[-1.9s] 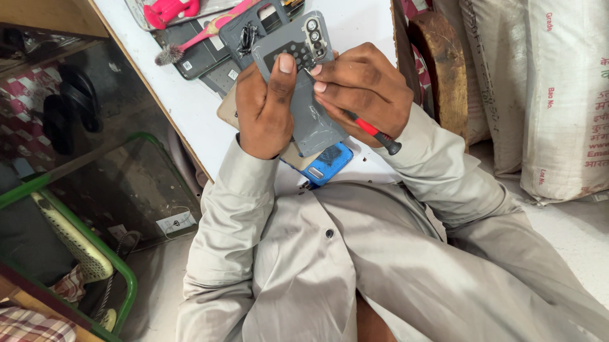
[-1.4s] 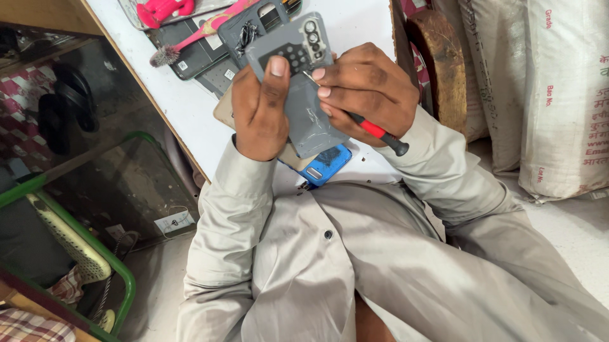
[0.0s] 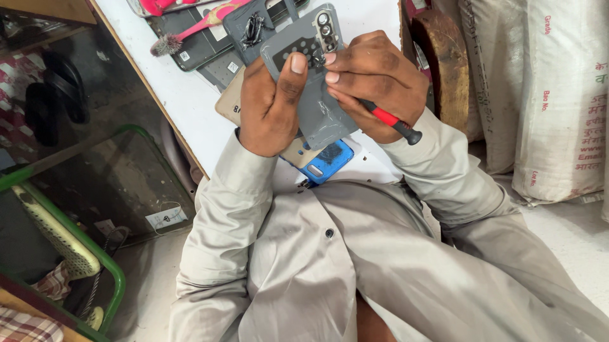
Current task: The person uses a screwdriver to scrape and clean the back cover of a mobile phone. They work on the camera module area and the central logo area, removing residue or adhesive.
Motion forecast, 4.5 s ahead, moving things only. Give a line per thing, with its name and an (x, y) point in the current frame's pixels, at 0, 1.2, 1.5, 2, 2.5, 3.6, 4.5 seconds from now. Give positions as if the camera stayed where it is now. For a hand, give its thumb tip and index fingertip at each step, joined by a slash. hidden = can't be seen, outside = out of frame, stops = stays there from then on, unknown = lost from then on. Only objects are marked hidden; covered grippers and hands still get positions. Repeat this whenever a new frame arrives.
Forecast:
grey phone back cover: (310, 79) (313, 80) (315, 79) (323, 84) (323, 91) (322, 84) (324, 84)
red and black screwdriver: (371, 107) (375, 102) (377, 101) (396, 85) (410, 77) (387, 93) (391, 88)
left hand: (299, 58)/(304, 75) (306, 61)/(316, 67) (317, 76)/(306, 42) (335, 79)/(280, 5) (323, 69)/outside (321, 57)/(306, 58) (307, 53)/(298, 58)
right hand: (325, 89)/(334, 80) (322, 87)/(334, 72) (326, 96)/(349, 71) (344, 107)/(355, 63) (366, 105)/(361, 59) (336, 83)/(352, 60) (336, 72)/(355, 58)

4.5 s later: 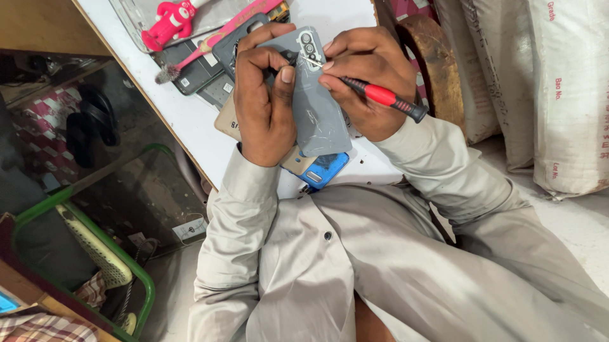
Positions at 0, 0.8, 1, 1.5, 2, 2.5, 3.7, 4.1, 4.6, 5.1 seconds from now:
grey phone back cover: (307, 92) (308, 93) (308, 92) (308, 90) (310, 89) (299, 91) (314, 103) (318, 101) stops
red and black screwdriver: (369, 90) (369, 86) (368, 86) (371, 80) (373, 78) (377, 88) (377, 74) (379, 74) (382, 71) (381, 68)
left hand: (289, 65)/(282, 71) (285, 66)/(281, 72) (284, 66)/(280, 73) (279, 67)/(277, 74) (274, 67)/(275, 72) (278, 67)/(274, 67) (324, 81)/(298, 68) (316, 74)/(299, 78) (317, 70)/(299, 86) (314, 70)/(298, 78)
right hand: (318, 80)/(332, 66) (320, 74)/(335, 62) (318, 75)/(334, 62) (319, 67)/(332, 58) (323, 65)/(336, 56) (336, 83)/(339, 55) (330, 66)/(342, 48) (332, 62)/(346, 45) (336, 59)/(348, 46) (337, 57)/(351, 43)

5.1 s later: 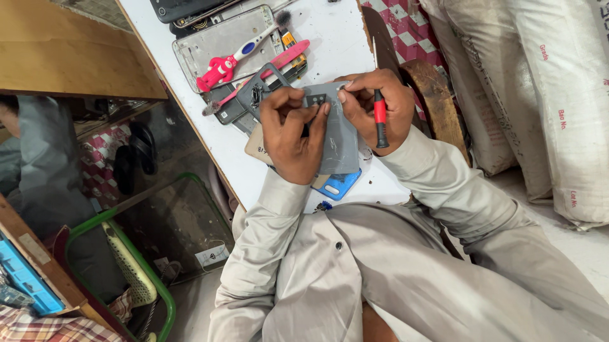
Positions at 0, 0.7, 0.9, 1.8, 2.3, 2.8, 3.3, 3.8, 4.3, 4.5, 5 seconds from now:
grey phone back cover: (331, 128) (327, 135) (328, 135) (328, 131) (327, 135) (317, 135) (316, 133) (317, 133) (320, 128) (320, 127) (327, 125)
red and black screwdriver: (379, 103) (377, 96) (377, 98) (381, 99) (375, 98) (362, 86) (363, 81) (364, 82) (367, 77) (370, 77) (374, 86)
left hand: (325, 105)/(312, 111) (325, 104)/(312, 112) (323, 105)/(311, 114) (318, 101)/(310, 117) (309, 105)/(306, 111) (292, 104)/(287, 115) (287, 104)/(285, 112) (289, 101)/(284, 110) (319, 112)/(290, 87) (320, 110)/(296, 95) (320, 100)/(304, 108)
right hand: (343, 95)/(354, 84) (342, 101)/(352, 74) (343, 101)/(352, 76) (347, 98)/(355, 77) (348, 97)/(354, 78) (334, 87)/(343, 79) (333, 84)/(346, 76) (334, 83)/(346, 76) (335, 81)/(349, 72) (340, 85)/(351, 73) (340, 95)/(348, 70)

